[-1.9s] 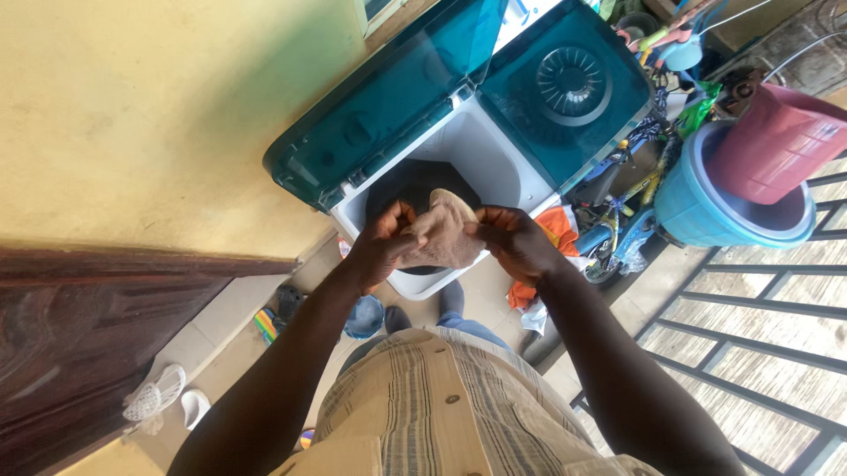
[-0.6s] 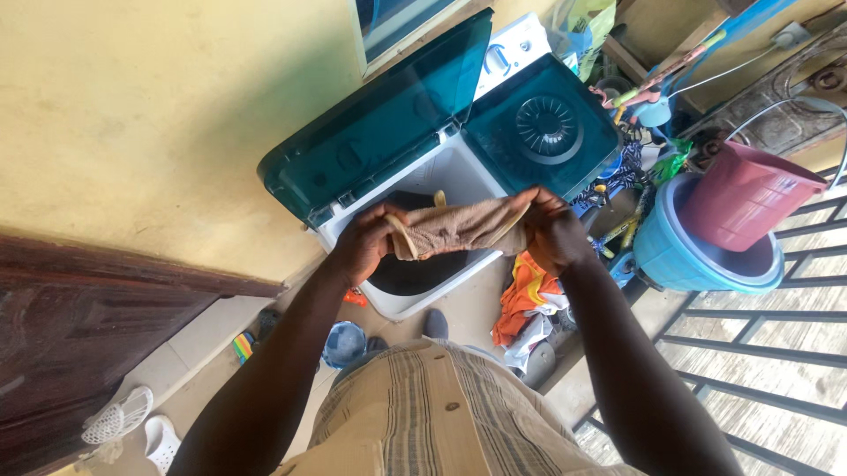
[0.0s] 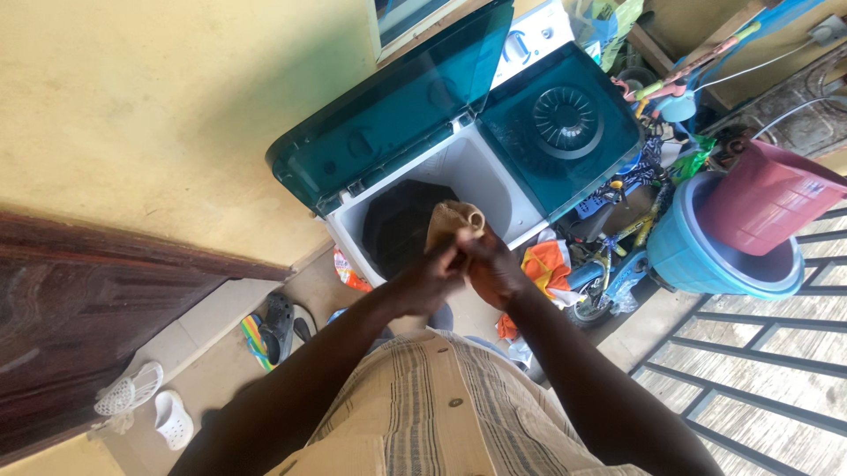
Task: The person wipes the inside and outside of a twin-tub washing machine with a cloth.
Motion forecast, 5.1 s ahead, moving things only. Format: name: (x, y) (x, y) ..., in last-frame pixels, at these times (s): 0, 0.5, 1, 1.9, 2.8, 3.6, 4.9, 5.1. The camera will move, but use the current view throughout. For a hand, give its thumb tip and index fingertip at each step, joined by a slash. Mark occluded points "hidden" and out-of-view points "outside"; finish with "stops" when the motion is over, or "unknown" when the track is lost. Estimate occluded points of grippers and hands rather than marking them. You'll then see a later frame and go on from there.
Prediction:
beige cleaning cloth: (453, 225) (438, 233) (354, 207) (360, 205) (368, 208) (349, 224) (338, 231) (328, 228)
left hand: (461, 277)/(464, 236) (395, 280)/(388, 269) (411, 312)/(394, 258) (412, 308)/(395, 276) (411, 300)/(395, 278) (411, 302)/(396, 264) stops
right hand: (469, 240)/(454, 216) (438, 229)/(443, 213) (357, 220)/(355, 198) (369, 217)/(348, 189) (375, 228)/(355, 199) (359, 253)/(347, 214) (357, 250)/(330, 217) (338, 253)/(314, 215)

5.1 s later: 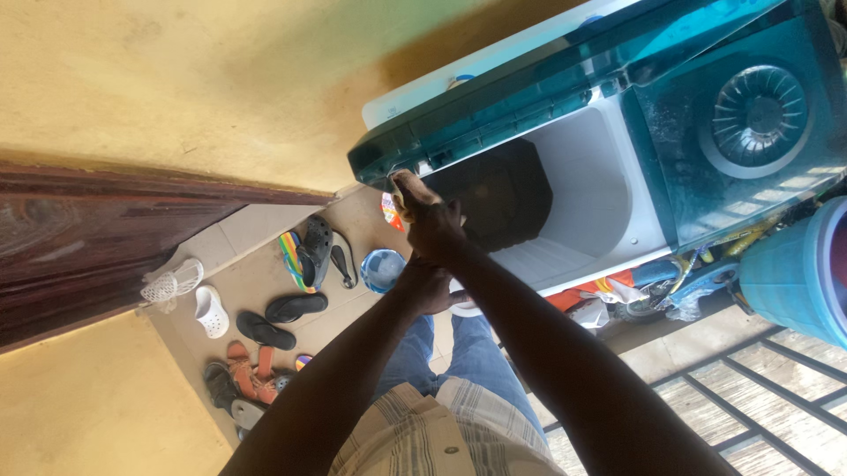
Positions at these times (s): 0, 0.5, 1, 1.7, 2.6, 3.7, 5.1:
beige cleaning cloth: (404, 193) (413, 196) (406, 192) (406, 190) (478, 155) (490, 146) (614, 90)
left hand: (474, 303)/(470, 248) (471, 300)/(468, 248) (477, 298)/(473, 245) (475, 297)/(469, 243) (474, 298)/(461, 261) (473, 300)/(462, 263) (469, 301)/(457, 266)
right hand: (409, 224)/(392, 175) (421, 223)/(403, 185) (418, 220)/(394, 171) (424, 208)/(394, 174) (502, 166)/(495, 139) (480, 180)/(481, 153) (615, 94)/(639, 78)

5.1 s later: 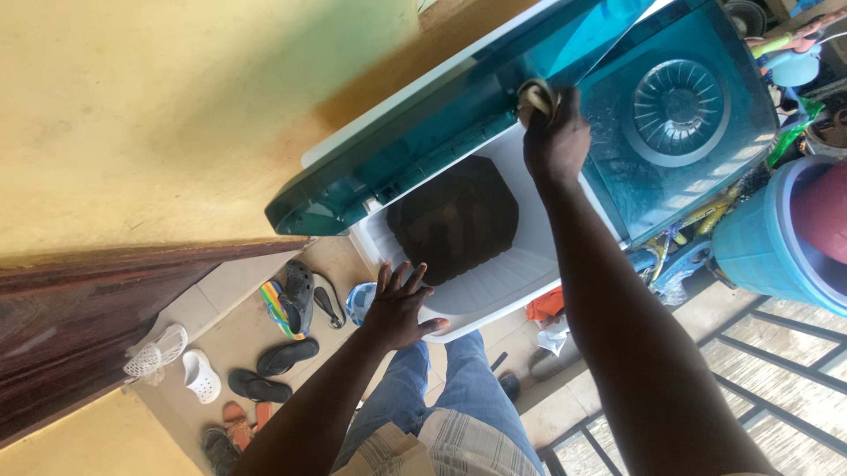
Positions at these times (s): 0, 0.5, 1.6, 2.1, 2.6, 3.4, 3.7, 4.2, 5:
beige cleaning cloth: (535, 100) (513, 112) (546, 53) (442, 105) (562, 29) (529, 117) (483, 203) (590, 247) (591, 239)
left hand: (443, 324)/(428, 291) (442, 324)/(426, 292) (439, 324)/(422, 292) (439, 320)/(423, 289) (441, 318)/(425, 287) (446, 319)/(429, 287) (447, 317)/(430, 286) (448, 307)/(434, 276) (449, 302)/(436, 265)
right hand: (536, 104)/(555, 86) (551, 94)/(540, 96) (602, 31)/(596, 4) (470, 78)/(478, 62) (588, 9)/(607, 0) (528, 117)/(534, 106) (502, 216)/(506, 188) (579, 277)/(567, 242) (601, 263)/(596, 232)

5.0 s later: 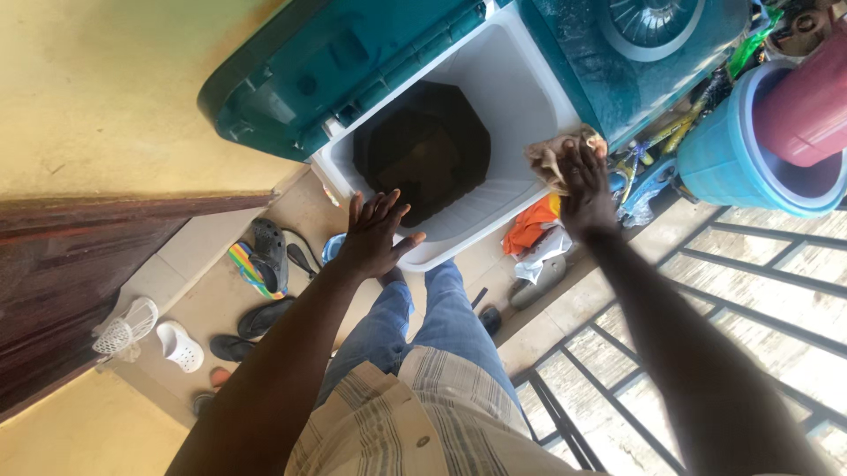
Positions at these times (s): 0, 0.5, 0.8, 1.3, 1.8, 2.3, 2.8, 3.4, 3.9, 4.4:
beige cleaning cloth: (559, 157) (457, 235) (559, 147) (543, 119) (529, 73) (512, 49) (516, 170) (416, 243) (363, 186) (391, 224)
left hand: (419, 239)/(403, 203) (421, 238)/(401, 201) (427, 249)/(407, 202) (471, 226)/(453, 185) (468, 227)/(456, 186) (470, 222)/(458, 184) (493, 222)/(467, 187) (412, 218)/(401, 203) (369, 205)/(356, 196) (376, 215)/(368, 209)
right hand: (570, 182)/(563, 150) (459, 259)/(455, 244) (553, 164)/(560, 137) (541, 151)/(551, 119) (527, 98)/(540, 65) (510, 76)/(516, 48) (512, 197)/(511, 182) (414, 279)/(407, 252) (371, 186)/(375, 170) (400, 233)/(396, 204)

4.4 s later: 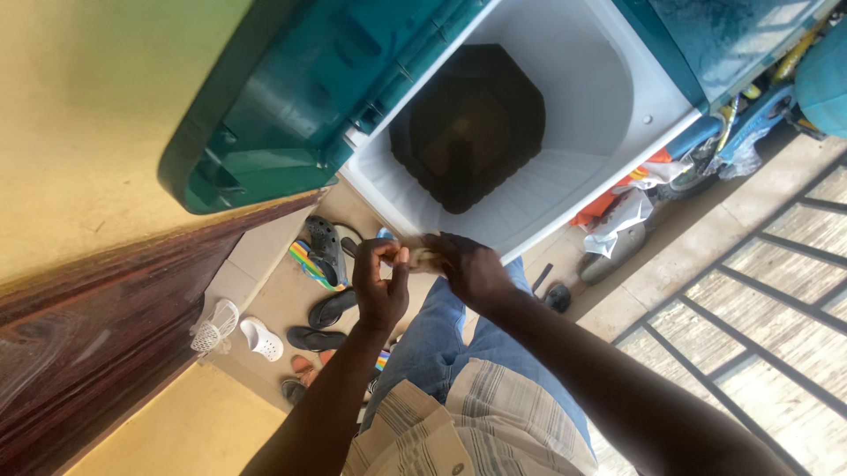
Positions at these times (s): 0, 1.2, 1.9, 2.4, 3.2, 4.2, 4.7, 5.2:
beige cleaning cloth: (422, 257) (353, 165) (414, 105) (498, 20) (466, 48) (452, 59) (389, 123) (434, 75)
left hand: (404, 252)/(395, 247) (386, 230)/(373, 224) (407, 227)/(390, 219) (445, 191)/(432, 175) (429, 189)/(422, 186) (422, 194)/(420, 191) (429, 198)/(414, 192) (420, 198)/(419, 196)
right hand: (433, 264)/(423, 234) (367, 166)/(374, 164) (439, 94)/(426, 96) (519, 1)/(502, 6) (494, 22)/(480, 35) (479, 41)/(473, 47) (405, 105)/(403, 107) (436, 68)/(438, 60)

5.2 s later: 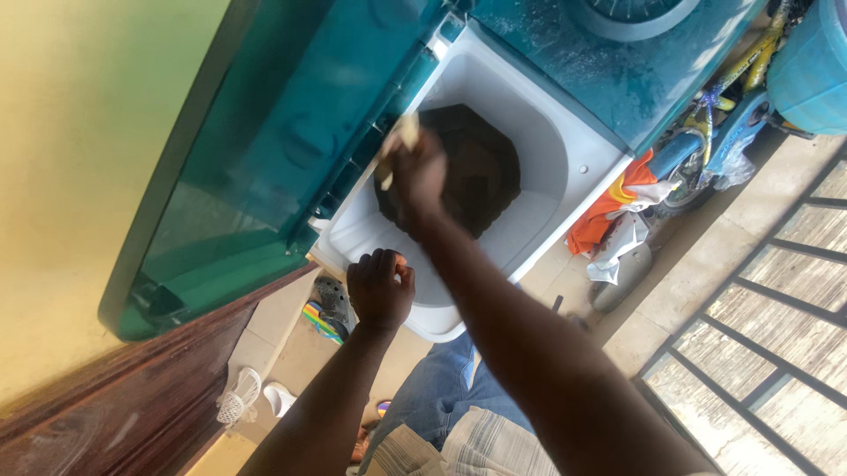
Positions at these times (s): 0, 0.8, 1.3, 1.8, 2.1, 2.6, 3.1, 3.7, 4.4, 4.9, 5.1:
beige cleaning cloth: (397, 145) (452, 73) (446, 111) (454, 88) (454, 97) (419, 108) (349, 203) (347, 230) (410, 282) (449, 407) outside
left hand: (401, 266)/(399, 266) (406, 241)/(400, 233) (403, 253)/(396, 248) (404, 247)/(399, 240) (405, 246)/(398, 238) (400, 237)/(385, 209) (396, 245)/(384, 218) (403, 253)/(388, 228) (393, 290)/(377, 274) outside outside/(66, 449)
right hand: (398, 140)/(399, 130) (436, 71)/(447, 67) (455, 116)/(458, 116) (445, 85)/(450, 78) (466, 91)/(468, 88) (425, 110)/(420, 103) (323, 188)/(317, 177) (326, 251)/(316, 247) (409, 286)/(410, 280) (442, 391)/(432, 347) (379, 475)/(369, 412)

